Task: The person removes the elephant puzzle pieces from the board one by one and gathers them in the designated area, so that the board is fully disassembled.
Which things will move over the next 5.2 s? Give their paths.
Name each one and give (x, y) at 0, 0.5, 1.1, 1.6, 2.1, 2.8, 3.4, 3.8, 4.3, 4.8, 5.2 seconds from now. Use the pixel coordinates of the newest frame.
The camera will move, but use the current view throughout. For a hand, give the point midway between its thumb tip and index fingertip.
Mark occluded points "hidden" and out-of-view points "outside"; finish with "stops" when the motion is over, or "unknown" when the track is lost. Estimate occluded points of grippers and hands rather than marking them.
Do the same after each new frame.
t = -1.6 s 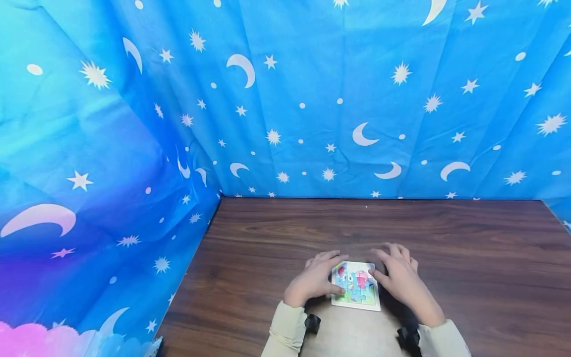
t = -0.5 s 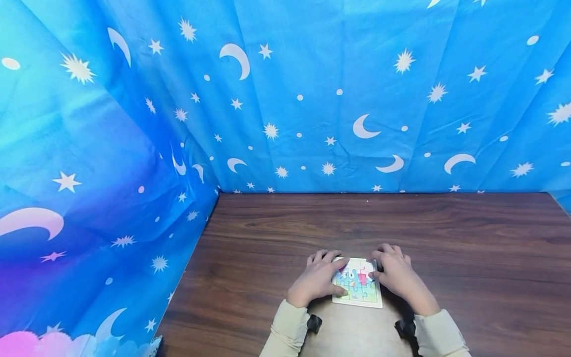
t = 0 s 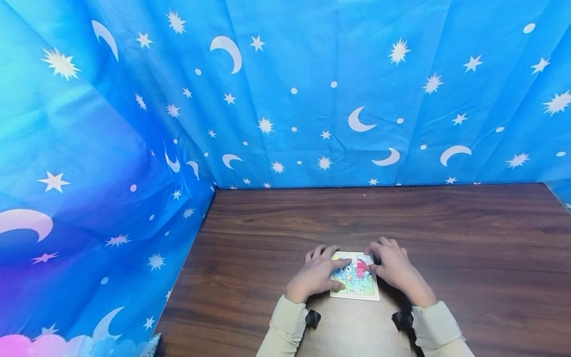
white and pink corner puzzle piece: (364, 262) (363, 261) (373, 254) (405, 254) (435, 259) (448, 267) stops
right hand: (371, 261) (369, 260) (381, 252) (413, 251) (445, 255) (458, 262) (453, 252) (408, 249) (379, 256) (365, 262) (365, 264)

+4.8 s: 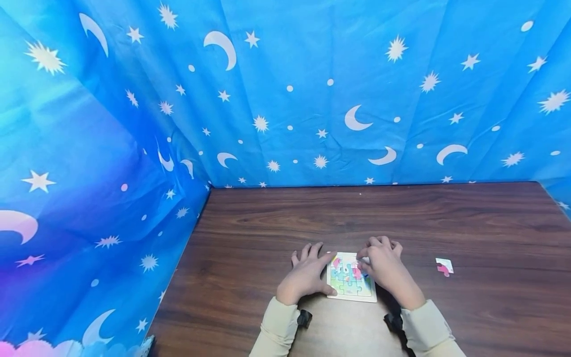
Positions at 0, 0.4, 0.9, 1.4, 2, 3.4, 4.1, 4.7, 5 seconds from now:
light blue puzzle piece with pink tips: (349, 261) (349, 261) (349, 261) (350, 260) (352, 260) (353, 253) (405, 253) (416, 261) (413, 262)
right hand: (362, 262) (361, 264) (362, 264) (363, 264) (366, 265) (366, 256) (420, 257) (430, 260) (428, 257)

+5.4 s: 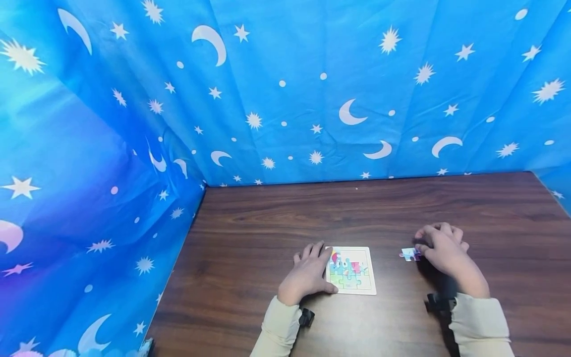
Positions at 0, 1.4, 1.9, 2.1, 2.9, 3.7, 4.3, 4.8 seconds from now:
yellow and red corner puzzle piece: (335, 257) (335, 257) (335, 256) (335, 256) (369, 242) (387, 253) hidden hidden
right hand: (421, 243) (344, 258) (342, 259) (342, 259) (377, 247) (396, 257) (369, 269) (366, 271)

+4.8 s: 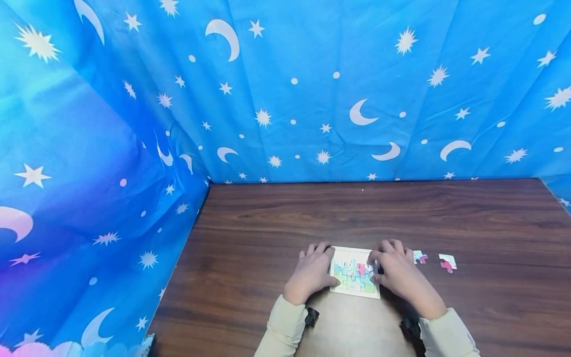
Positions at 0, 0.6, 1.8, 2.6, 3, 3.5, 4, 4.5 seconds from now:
pink and blue puzzle piece: (365, 270) (365, 270) (366, 275) (363, 272) (386, 271) (421, 276) (447, 282) (452, 282)
left hand: (341, 266) (350, 275) (365, 290) (366, 291) (362, 285) (347, 270) stops
right hand: (373, 272) (377, 268) (383, 274) (378, 269) (399, 270) (431, 273) (460, 280) (466, 278)

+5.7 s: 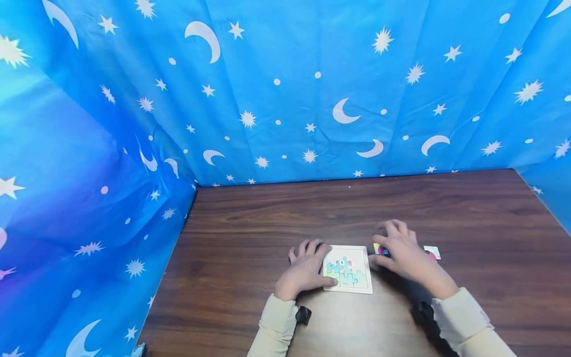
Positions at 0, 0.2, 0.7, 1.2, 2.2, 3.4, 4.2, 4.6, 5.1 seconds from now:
blue elephant-eye puzzle piece: (344, 265) (344, 265) (344, 265) (344, 265) (344, 263) (388, 270) (406, 279) stops
left hand: (338, 263) (337, 263) (340, 274) (340, 275) (346, 274) (336, 263) stops
right hand: (373, 252) (359, 258) (354, 263) (352, 264) (356, 263) (403, 269) (416, 277) (403, 267) (349, 262)

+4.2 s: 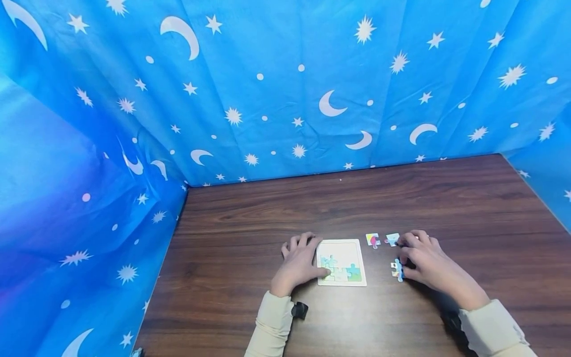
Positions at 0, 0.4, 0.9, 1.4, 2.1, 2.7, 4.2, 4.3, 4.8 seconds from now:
pale blue and green puzzle piece: (327, 262) (327, 262) (327, 262) (327, 262) (328, 257) (355, 253) (375, 264) stops
right hand: (408, 267) (394, 258) (342, 256) (335, 260) (341, 255) (369, 253) (397, 246) (398, 242) (367, 243)

